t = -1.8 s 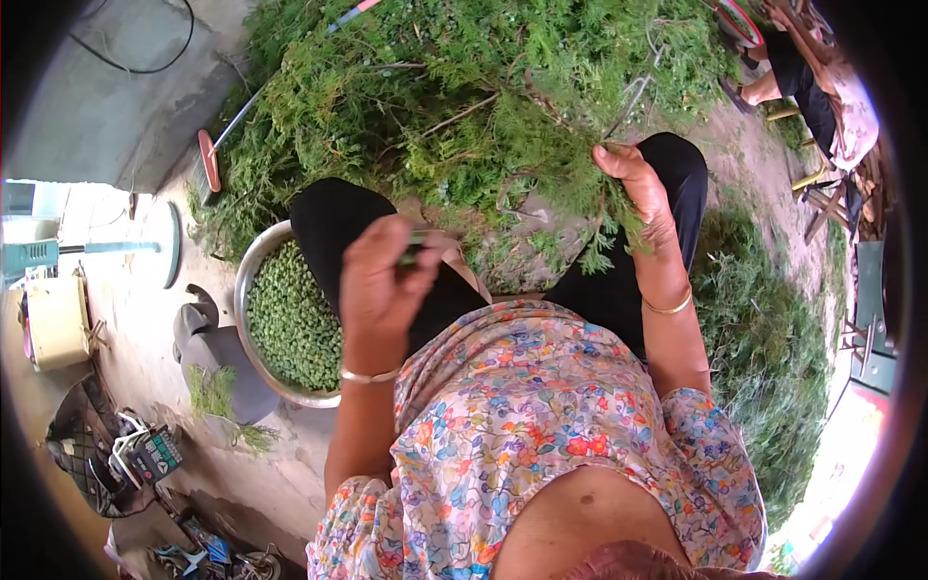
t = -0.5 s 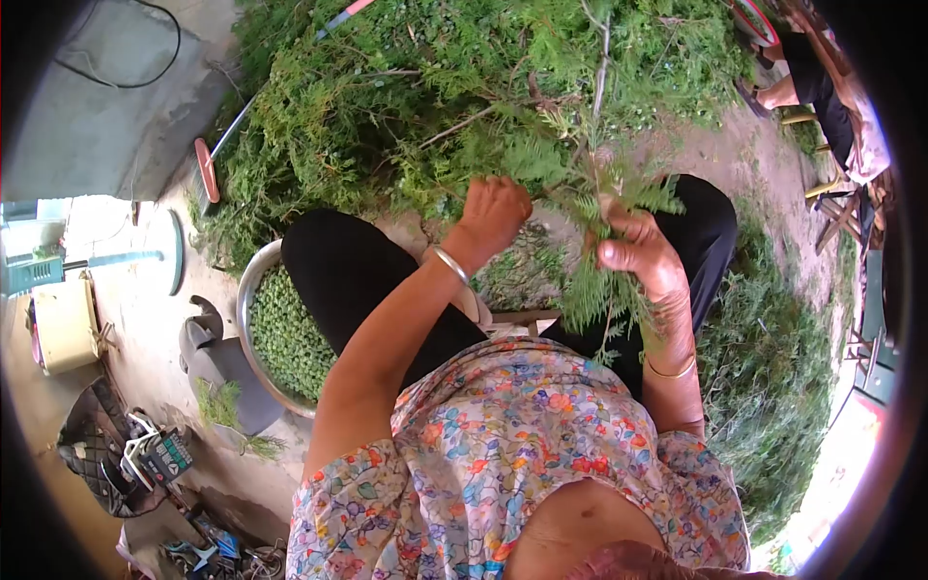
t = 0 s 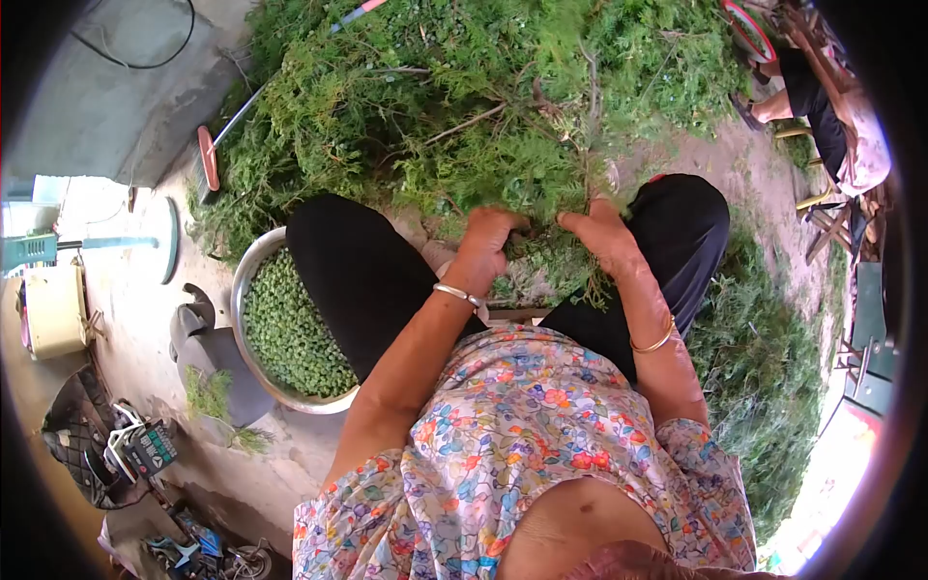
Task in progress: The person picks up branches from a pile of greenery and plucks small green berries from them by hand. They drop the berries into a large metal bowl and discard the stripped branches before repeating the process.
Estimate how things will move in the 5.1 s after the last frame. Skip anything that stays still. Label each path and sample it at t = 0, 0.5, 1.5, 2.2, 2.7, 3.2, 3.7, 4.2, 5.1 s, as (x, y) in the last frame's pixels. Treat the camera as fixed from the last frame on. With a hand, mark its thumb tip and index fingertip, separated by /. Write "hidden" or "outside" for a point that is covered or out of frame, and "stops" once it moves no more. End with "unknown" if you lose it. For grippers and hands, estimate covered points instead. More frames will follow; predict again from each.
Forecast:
large forked cypress branch: (568, 181) (554, 187) (551, 178) (572, 167) (573, 145) (565, 136) (535, 58) (545, 58) (676, 54)
handful of green berries: hidden (510, 250) (474, 266) (338, 249) hidden hidden hidden hidden hidden
left hand: (523, 215)/(521, 216) (520, 235)/(520, 238) (489, 230)/(481, 238) (332, 224)/(338, 220) (293, 256)/(282, 249) (507, 211)/(506, 220) (530, 128)/(529, 138) (565, 139)/(571, 154) (460, 237)/(467, 240)
right hand: (562, 217)/(579, 215) (533, 226)/(547, 218) (543, 238)/(550, 217) (573, 176)/(581, 173) (579, 175)/(590, 174) (629, 176)/(615, 169) (533, 256)/(527, 238) (604, 240)/(580, 250) (717, 238)/(693, 249)

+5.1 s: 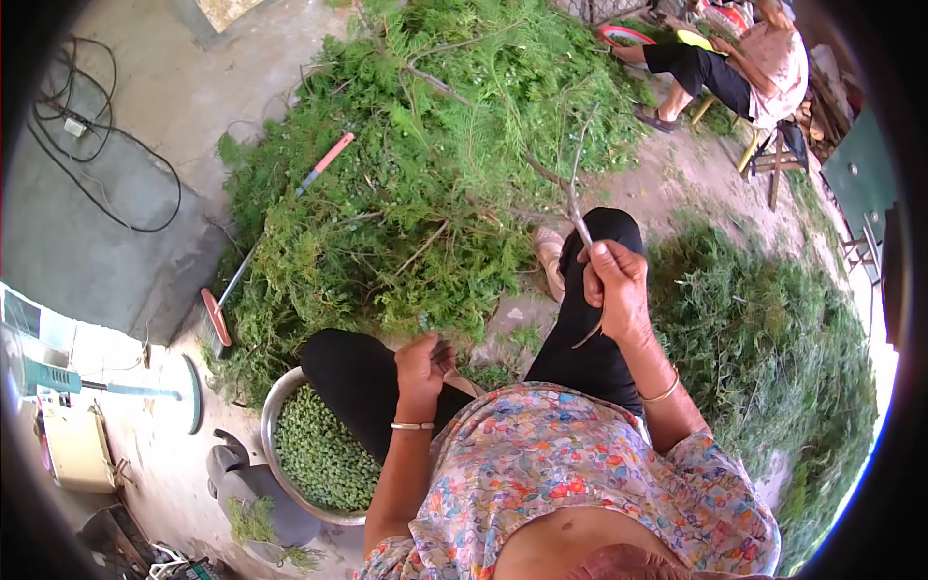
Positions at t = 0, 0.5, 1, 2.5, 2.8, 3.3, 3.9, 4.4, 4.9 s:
large forked cypress branch: (508, 138) (719, 98) hidden hidden hidden hidden hidden hidden hidden
small cypress branch with berries: hidden (442, 300) (441, 294) (417, 260) (462, 252) (479, 232) (480, 295) (472, 308) (481, 326)
left hand: (432, 333)/(439, 335) (450, 325)/(453, 328) (468, 314)/(458, 317) (471, 307)/(476, 295) (516, 331)/(516, 321) (434, 300)/(425, 288) (444, 312)/(431, 306) (433, 326)/(436, 327) (412, 330)/(407, 322)
right hand: (597, 244)/(584, 263) (797, 240)/(789, 234) (797, 259)/(799, 255) (455, 236)/(453, 258) (469, 246)/(468, 257) (504, 234)/(512, 275) (490, 307)/(487, 315) (501, 321)/(495, 325) (516, 334)/(508, 348)

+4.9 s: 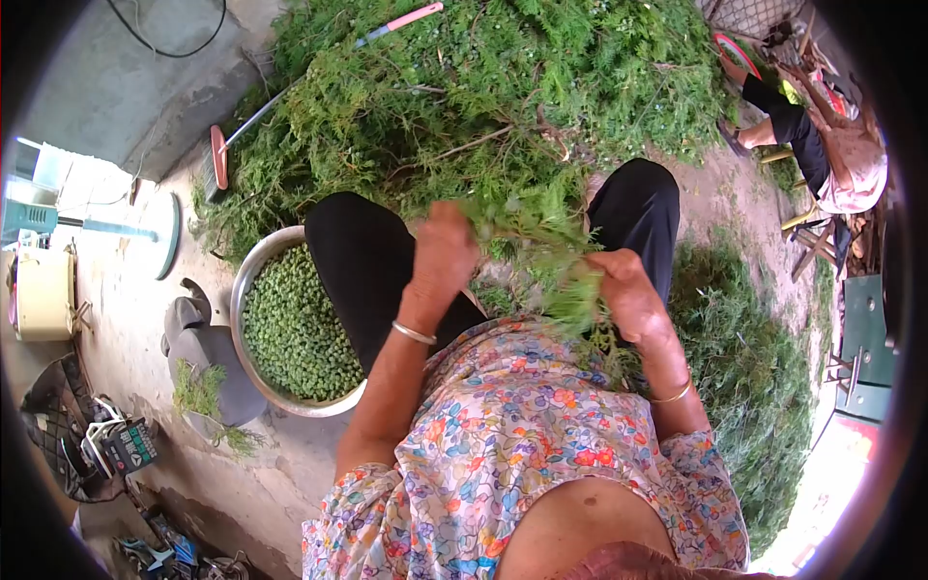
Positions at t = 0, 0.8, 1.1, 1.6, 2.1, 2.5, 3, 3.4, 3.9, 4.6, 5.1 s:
small cypress branch with berries: (548, 246) (567, 241) (568, 249) (564, 257) (581, 270) (582, 279) (577, 286) (590, 267) (593, 253) (580, 261) (572, 262)
handful of green berries: hidden hidden hidden hidden (462, 256) (515, 265) (509, 290) (399, 265) hidden hidden hidden
left hand: (459, 222)/(456, 211) (520, 253)/(519, 242) (517, 252)/(516, 241) (494, 239)/(492, 231) (461, 226)/(469, 224) (536, 274)/(532, 265) (529, 293)/(540, 276) (406, 230)/(408, 219) (263, 280)/(244, 268) (550, 258)/(554, 220) (521, 257)/(524, 234)
right hand: (593, 272)/(576, 284) (607, 287)/(596, 297) (602, 301)/(593, 301) (604, 295)/(594, 304) (616, 310)/(613, 312) (606, 319)/(603, 308) (603, 316)/(599, 313) (621, 308)/(617, 304) (621, 292)/(613, 311) (622, 299)/(606, 310) (607, 307)/(596, 307)

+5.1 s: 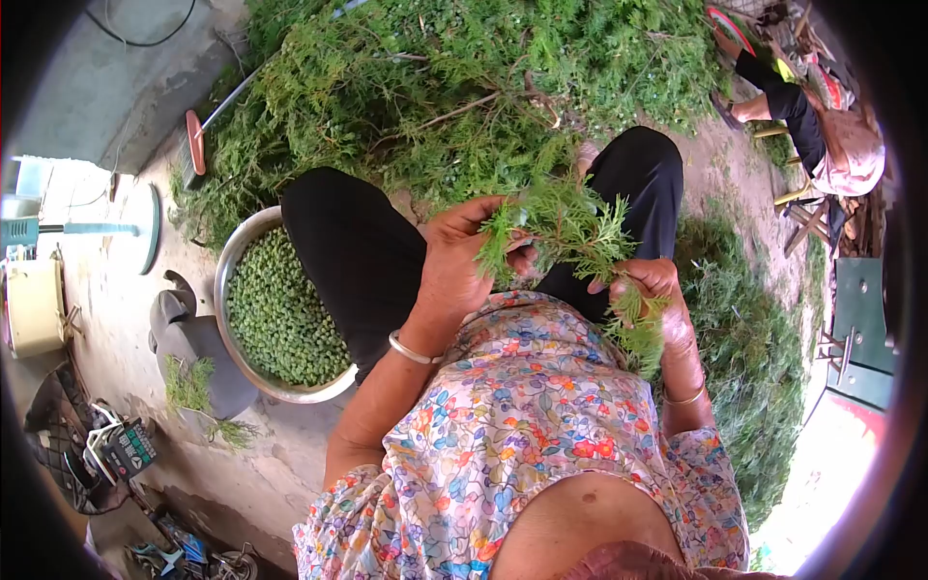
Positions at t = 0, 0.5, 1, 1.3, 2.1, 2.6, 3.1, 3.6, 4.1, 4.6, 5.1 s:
small cypress branch with berries: (573, 235) (578, 234) (580, 244) (578, 241) (555, 252) (573, 244) (565, 249) (577, 235) (617, 215) (615, 233) (613, 237)
handful of green berries: hidden hidden hidden hidden hidden (444, 244) hidden hidden hidden (547, 238) (502, 226)
left hand: (518, 230)/(520, 205) (476, 233)/(483, 219) (515, 240)/(523, 231) (506, 232)/(532, 233) (472, 243)/(475, 239) (483, 245)/(482, 222) (457, 219)/(464, 229) (492, 232)/(499, 237) (475, 209)/(481, 204) (560, 243)/(555, 229) (549, 249)/(545, 250)
right hand: (610, 284)/(598, 283) (626, 276)/(614, 292) (619, 278)/(607, 300) (616, 284)/(598, 296) (601, 290)/(592, 296) (616, 286)/(612, 283) (605, 287)/(602, 288) (634, 277)/(620, 294) (651, 279)/(658, 279) (645, 289)/(641, 281) (645, 293)/(638, 279)

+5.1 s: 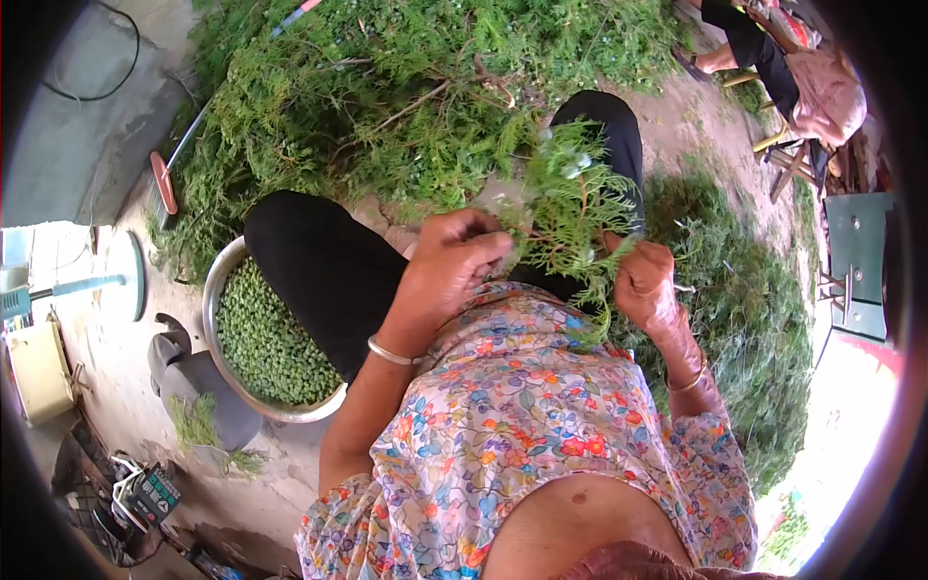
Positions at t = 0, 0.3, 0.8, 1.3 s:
handful of green berries: (450, 225) (411, 223) (543, 271) (368, 250)
left hand: (506, 239)/(503, 240) (416, 194)/(425, 201) (548, 280)/(535, 263) (349, 227)/(372, 215)
right hand: (621, 268)/(610, 254) (620, 267)/(604, 238) (605, 261)/(591, 233) (612, 256)/(606, 229)

